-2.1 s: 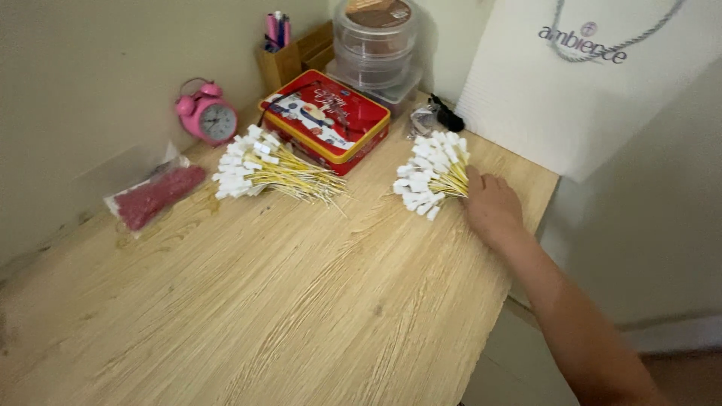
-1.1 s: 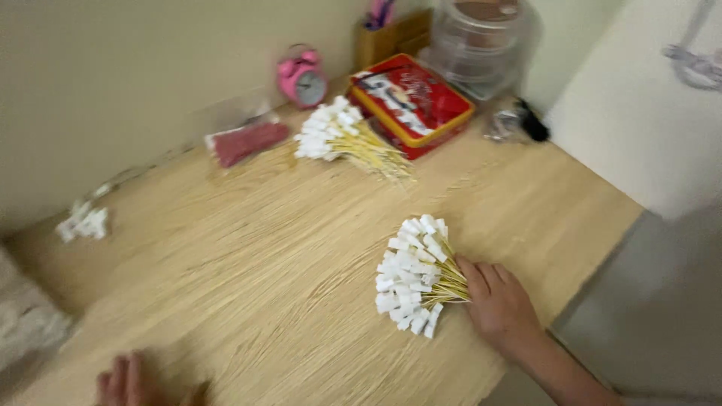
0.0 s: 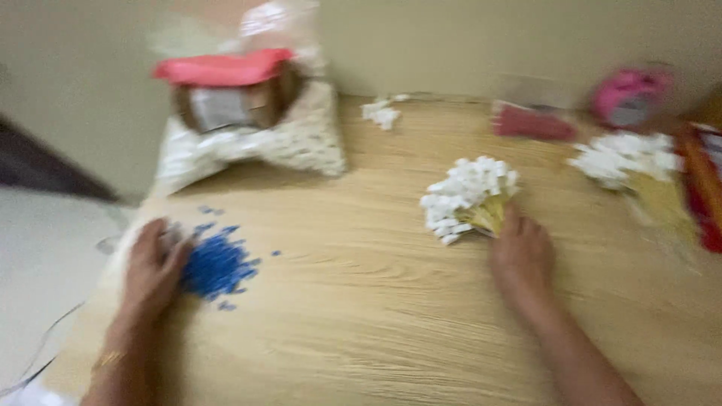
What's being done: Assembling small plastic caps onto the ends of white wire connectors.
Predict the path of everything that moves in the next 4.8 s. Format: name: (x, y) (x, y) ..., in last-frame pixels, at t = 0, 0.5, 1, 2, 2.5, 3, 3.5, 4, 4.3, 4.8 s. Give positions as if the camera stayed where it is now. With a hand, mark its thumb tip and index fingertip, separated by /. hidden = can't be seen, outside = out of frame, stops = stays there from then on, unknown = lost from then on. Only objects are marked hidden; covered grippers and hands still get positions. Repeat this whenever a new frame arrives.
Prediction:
bundle of yellow wires with white connectors: (476, 203) (450, 184) (452, 196) (452, 196) (452, 196) (452, 196) (452, 196) (444, 190) (417, 192) (421, 202)
pile of small blue caps: (217, 265) (218, 278) (264, 285) (357, 317) (375, 321) (516, 346) (608, 336) (607, 326) stops
left hand: (188, 245)/(167, 220) (220, 241)/(212, 208) (297, 273)/(297, 232) (246, 375)/(211, 281) (391, 380)/(389, 269) (526, 393)/(531, 298) (624, 355)/(621, 265) (425, 183)/(417, 158) (396, 211)/(390, 177) (410, 186)/(409, 178)
right hand: (496, 238)/(510, 204) (449, 216)/(495, 180) (296, 343)/(314, 254) (351, 379)/(364, 280) (365, 330)/(381, 274) (502, 348)/(509, 308) (593, 332)/(598, 298) (434, 182)/(478, 171) (411, 193)/(436, 152) (604, 257)/(599, 247)

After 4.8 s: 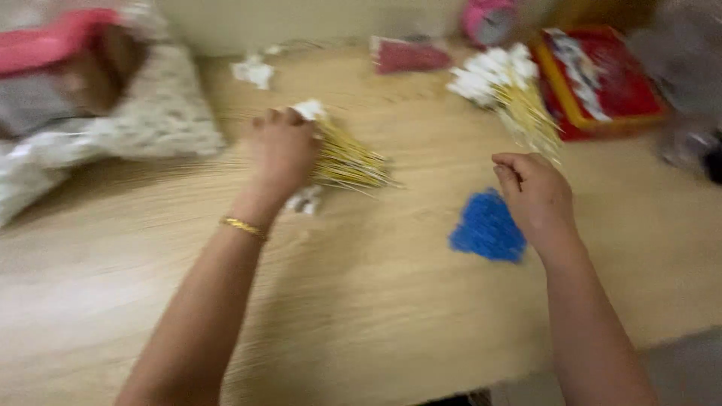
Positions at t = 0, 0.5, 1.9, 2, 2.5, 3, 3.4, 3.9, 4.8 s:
pile of small blue caps: (490, 228) (492, 224) (482, 193) stops
white connector with wire leads: hidden (281, 146) (343, 221) stops
left hand: (313, 143)/(310, 135) (302, 124)/(302, 112) (340, 229)/(336, 212) (338, 229)/(335, 211) (338, 227)/(337, 211) (337, 226)/(336, 212) (345, 230)/(336, 205) (343, 230)/(335, 207) (341, 229)/(344, 214)
right hand: (499, 170)/(495, 161) (452, 256)/(471, 207) (454, 201)/(461, 200) (447, 204)/(457, 201) (365, 235)/(367, 225) (361, 224)/(358, 213) (355, 223)/(356, 212) (351, 225)/(350, 219) (351, 239)/(342, 219)

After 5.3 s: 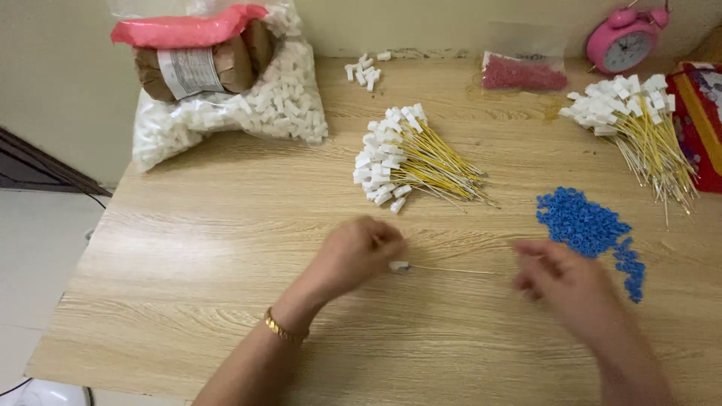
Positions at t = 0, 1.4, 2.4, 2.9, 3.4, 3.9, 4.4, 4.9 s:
white connector with wire leads: hidden (400, 179) (441, 212) (438, 212) (436, 216) (387, 264) stops
left hand: (403, 249)/(399, 251) (404, 191)/(396, 168) (444, 221)/(448, 207) (432, 217)/(440, 201) (435, 220)/(443, 207) (398, 214)/(397, 212) (399, 161)/(402, 159) (447, 236)/(433, 209)
right hand: (524, 264)/(516, 250) (541, 191)/(549, 187) (449, 213)/(444, 199) (446, 219)/(437, 202) (476, 212)/(471, 190) (542, 213)/(553, 214) (526, 208)/(536, 199) (443, 221)/(440, 216)

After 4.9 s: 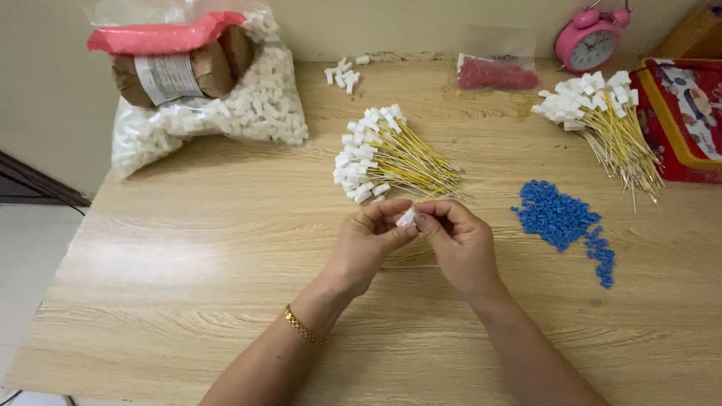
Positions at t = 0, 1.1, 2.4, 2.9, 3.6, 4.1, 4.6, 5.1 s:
white connector with wire leads: (407, 218) (382, 224) (368, 256) stops
white connector with wire leads: hidden hidden (389, 188) (425, 215) (412, 211) (409, 212) (361, 299) (361, 299)
left hand: (425, 231)/(412, 206) (389, 243)/(390, 221) (378, 186)/(388, 181) (424, 225)/(425, 214) (409, 216)/(413, 206) (411, 216)/(412, 207) (354, 191)/(353, 182) (353, 171)/(349, 164)
right hand: (420, 216)/(417, 211) (474, 196)/(470, 184) (443, 215)/(442, 206) (433, 215)/(430, 206) (422, 227)/(416, 206) (426, 224)/(411, 202) (519, 211)/(528, 215) (514, 197)/(520, 195)

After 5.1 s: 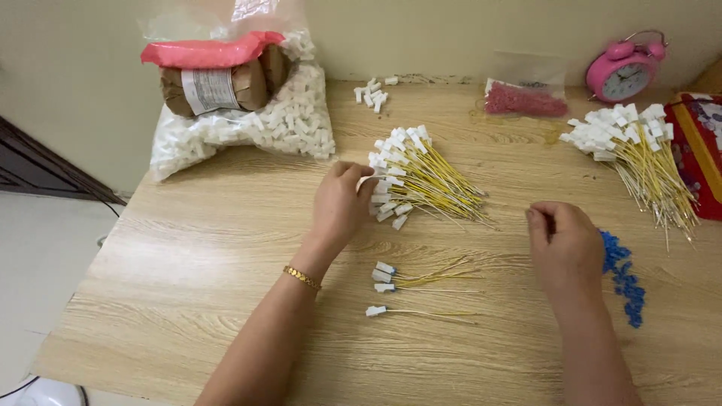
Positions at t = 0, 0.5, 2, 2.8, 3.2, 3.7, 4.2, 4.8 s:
white connector with wire leads: hidden hidden (426, 237) (428, 235) (433, 238) (424, 238) (391, 269) (391, 269)
left hand: (373, 182)/(369, 175) (391, 180)/(385, 168) (436, 248)/(425, 226) (427, 244)/(429, 221) (440, 248)/(438, 223) (427, 243)/(432, 224) (364, 200)/(366, 191) (366, 187)/(365, 178)
right hand: (533, 215)/(539, 213) (499, 216)/(503, 208) (434, 232)/(429, 223) (440, 237)/(431, 221) (447, 234)/(440, 224) (432, 248)/(422, 226) (540, 235)/(551, 240) (507, 221)/(510, 207)

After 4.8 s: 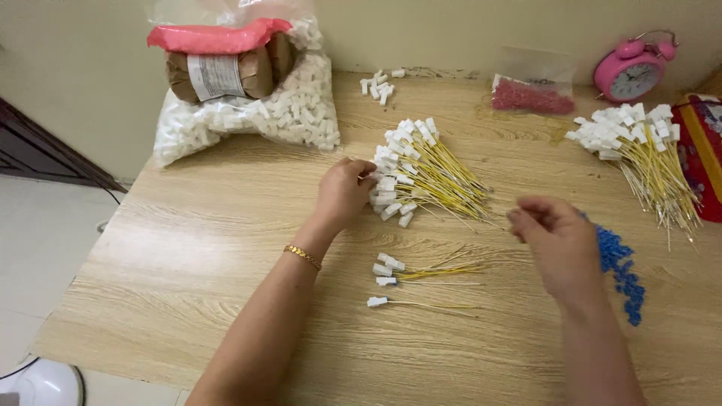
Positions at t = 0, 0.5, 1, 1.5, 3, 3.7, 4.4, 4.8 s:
white connector with wire leads: hidden (403, 207) (430, 224) (428, 231) (426, 232) (414, 230) (407, 269) (407, 269)
left hand: (374, 180)/(373, 171) (406, 211)/(405, 193) (422, 232)/(428, 214) (432, 242)/(429, 220) (430, 241)/(428, 221) (419, 234)/(420, 220) (398, 205)/(400, 209) (382, 180)/(385, 171)
right hand: (515, 219)/(519, 206) (438, 217)/(446, 208) (435, 225)/(440, 214) (433, 229)/(432, 221) (436, 226)/(431, 223) (430, 238)/(417, 223) (585, 219)/(582, 211) (538, 222)/(551, 217)

